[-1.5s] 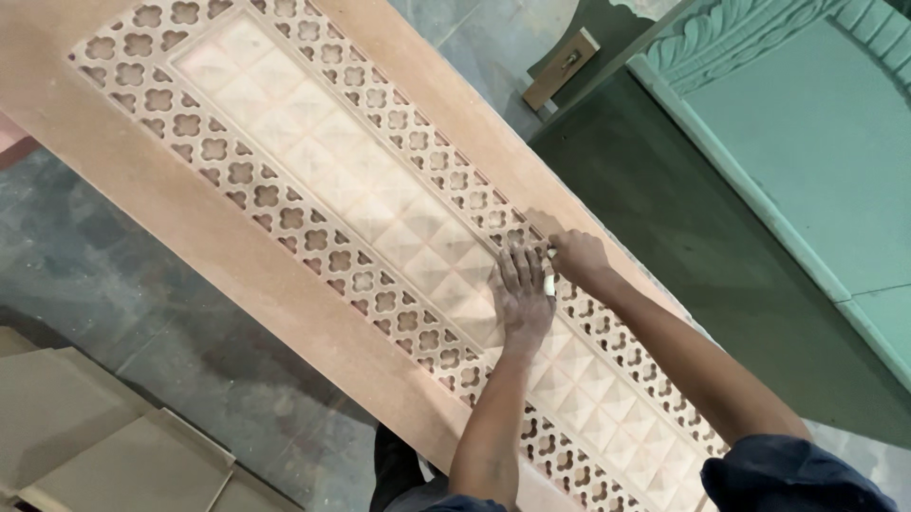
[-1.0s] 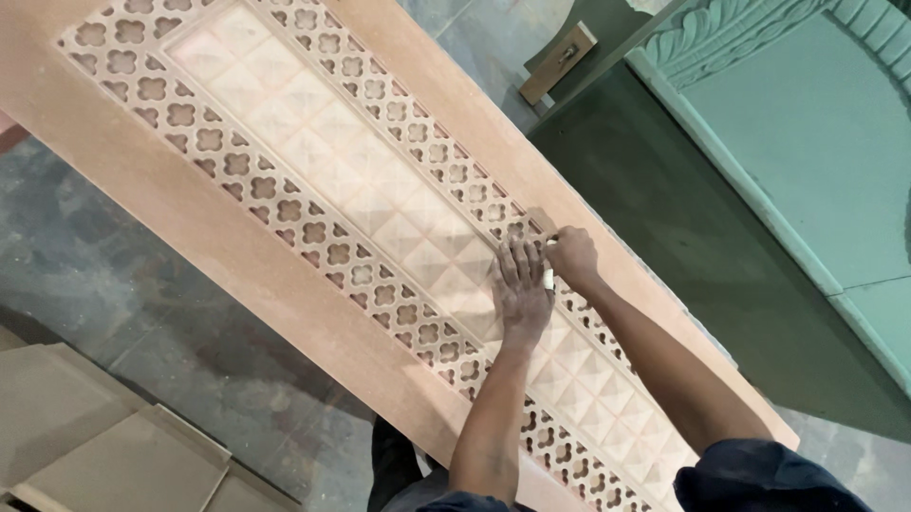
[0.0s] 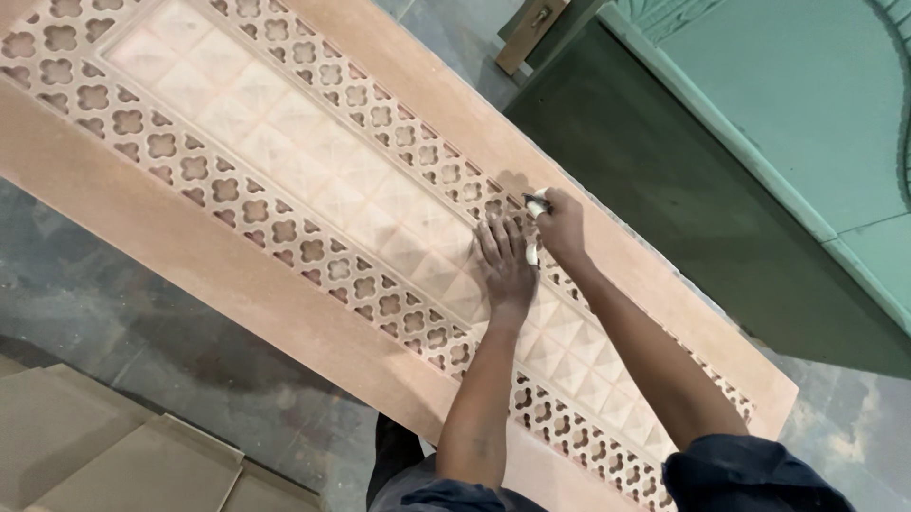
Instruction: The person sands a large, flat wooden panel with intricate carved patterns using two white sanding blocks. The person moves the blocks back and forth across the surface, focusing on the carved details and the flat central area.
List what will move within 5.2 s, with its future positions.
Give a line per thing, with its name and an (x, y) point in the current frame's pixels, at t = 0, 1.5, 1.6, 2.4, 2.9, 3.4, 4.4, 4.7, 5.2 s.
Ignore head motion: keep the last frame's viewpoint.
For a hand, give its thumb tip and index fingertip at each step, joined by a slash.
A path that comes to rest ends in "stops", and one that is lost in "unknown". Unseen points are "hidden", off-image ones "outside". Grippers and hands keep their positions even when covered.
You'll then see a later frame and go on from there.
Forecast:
small dark folded sandpaper: (535, 201) (507, 200) (512, 203) (489, 179) (524, 200) outside outside (619, 488) outside
left hand: (527, 246)/(507, 216) (526, 253)/(506, 218) (528, 259)/(508, 222) (517, 252)/(499, 212) (475, 230)/(454, 195) (499, 262)/(496, 220) (558, 327)/(569, 295) (595, 472)/(614, 461) (564, 482)/(577, 482)
right hand: (536, 206)/(538, 202) (505, 203)/(513, 201) (508, 204)/(515, 203) (482, 194)/(494, 186) (520, 210)/(527, 209) outside outside (618, 497)/(615, 482) outside

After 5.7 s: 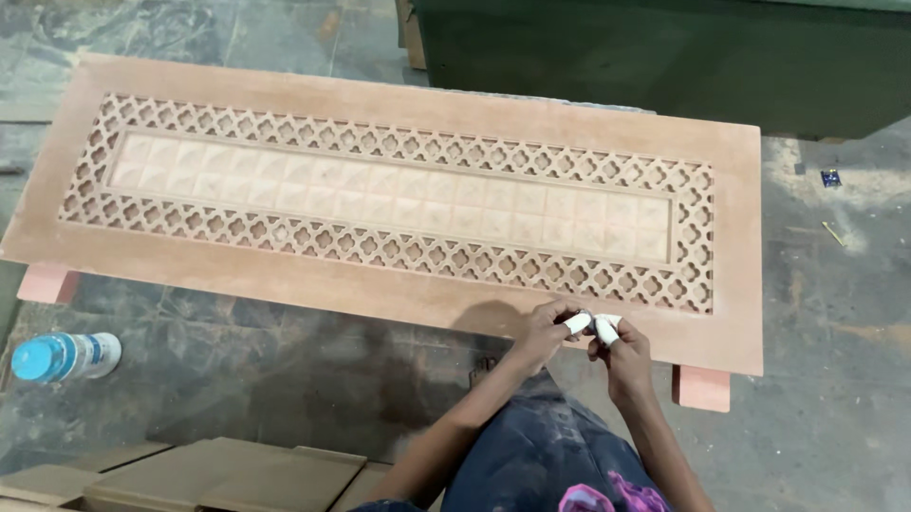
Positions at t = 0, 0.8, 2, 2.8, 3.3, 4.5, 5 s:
small dark folded sandpaper: (588, 324) (611, 333) (780, 363) outside outside hidden outside
left hand: (580, 322)/(588, 313) (597, 334)/(606, 322) (758, 363)/(778, 337) outside outside outside outside
right hand: (604, 329)/(596, 321) (665, 354)/(665, 349) (852, 386)/(840, 377) outside outside outside outside

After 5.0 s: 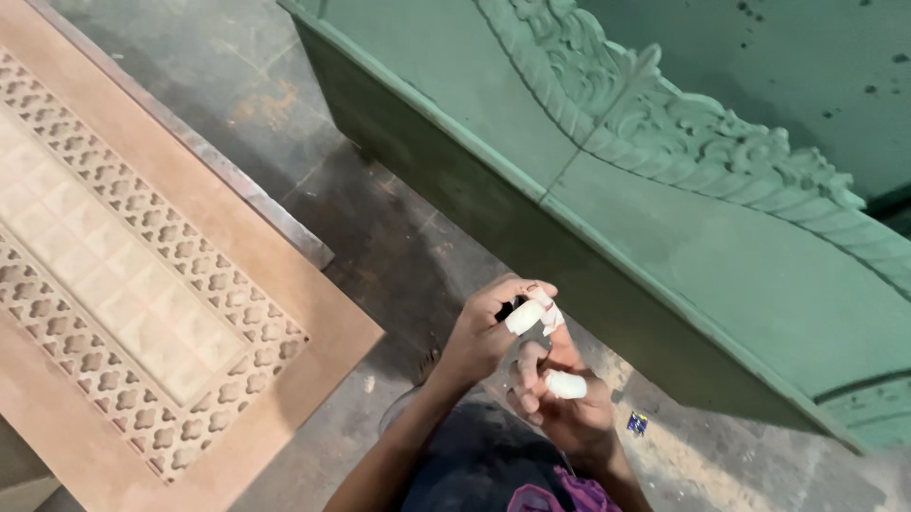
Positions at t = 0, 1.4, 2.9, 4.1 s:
small dark folded sandpaper: (505, 310) (427, 111) hidden (148, 202)
left hand: (532, 306)/(544, 290) (413, 118)/(406, 102) (187, 233)/(169, 269) (171, 225)/(154, 222)
right hand: (557, 374)/(530, 308) (433, 129)/(421, 115) (177, 226)/(168, 227) (143, 190)/(137, 206)

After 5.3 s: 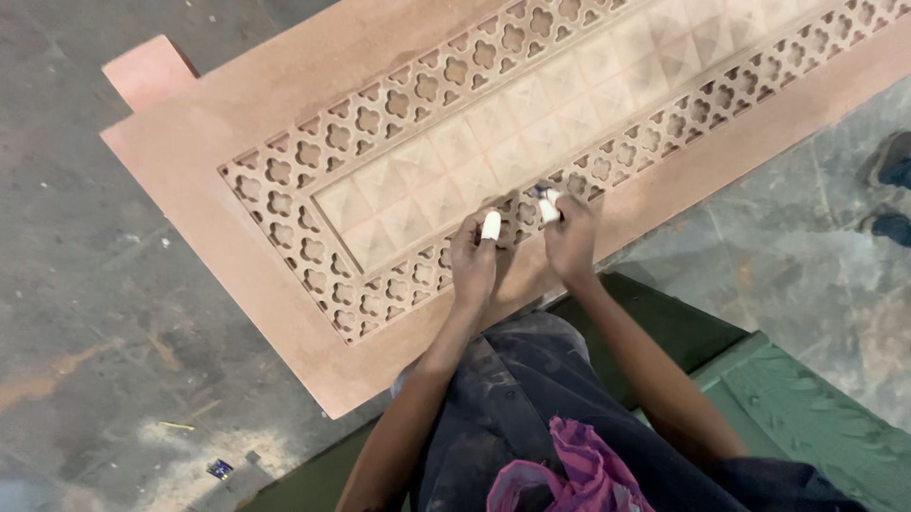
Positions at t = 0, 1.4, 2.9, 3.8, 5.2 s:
small dark folded sandpaper: (541, 192) hidden hidden hidden (460, 232)
left hand: (495, 225)/(499, 213) (472, 216)/(466, 204) (448, 214)/(434, 189) (446, 221)/(431, 190) (416, 239)/(394, 213)
right hand: (552, 220)/(544, 206) (562, 213)/(544, 197) (529, 222)/(522, 211) (486, 232)/(485, 226) (477, 248)/(469, 235)

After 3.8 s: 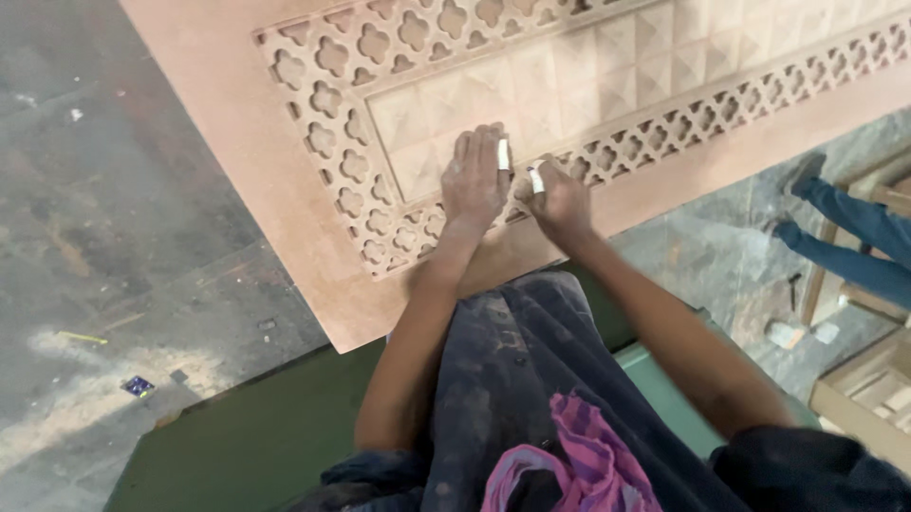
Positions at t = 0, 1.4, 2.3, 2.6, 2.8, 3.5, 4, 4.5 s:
small dark folded sandpaper: hidden (510, 176) (506, 185) (484, 191) (480, 194) (489, 183) (489, 181) (498, 171)
left hand: (506, 162)/(502, 124) (473, 177)/(460, 142) (467, 181)/(455, 140) (439, 182)/(431, 148) (443, 188)/(433, 151) (438, 206)/(424, 173) (441, 215)/(426, 177) (435, 214)/(426, 180)
right hand: (540, 181)/(541, 176) (525, 196)/(519, 181) (516, 196)/(507, 191) (495, 203)/(486, 193) (497, 215)/(484, 199) (490, 200)/(488, 193) (490, 197)/(491, 187) (497, 183)/(489, 183)

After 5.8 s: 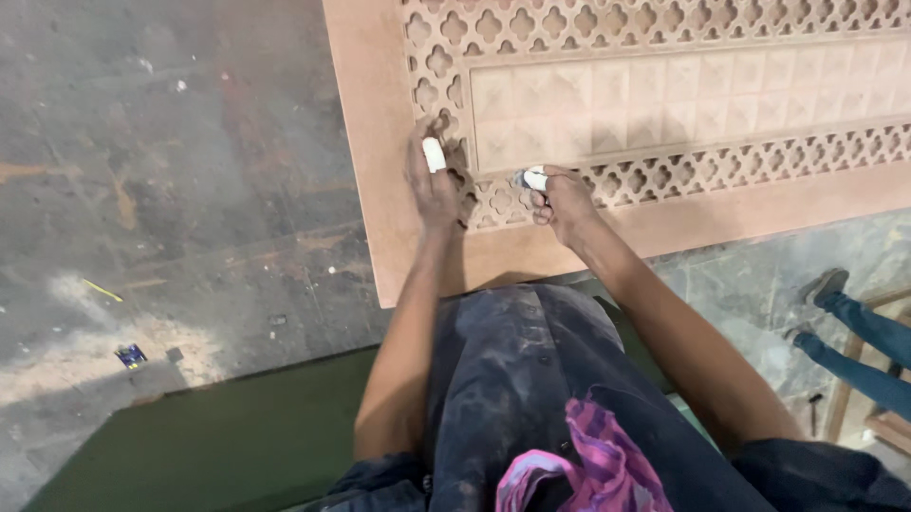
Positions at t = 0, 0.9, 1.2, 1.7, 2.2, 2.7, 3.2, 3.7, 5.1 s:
small dark folded sandpaper: (522, 178) (485, 184) (493, 180) (491, 182) hidden hidden hidden hidden hidden
left hand: (438, 147)/(441, 120) (460, 159)/(453, 133) (461, 156)/(447, 128) (454, 156)/(437, 130) (450, 153)/(438, 130) (464, 154)/(460, 133) (467, 159)/(464, 137) (559, 203)/(548, 166) (619, 197)/(623, 155)
right hand: (536, 186)/(523, 181) (509, 201)/(501, 196) (497, 194)/(495, 189) (514, 195)/(496, 183) (512, 195)/(499, 168) (526, 198)/(516, 171) (557, 192)/(559, 160) (585, 199)/(585, 168) (643, 190)/(642, 160)

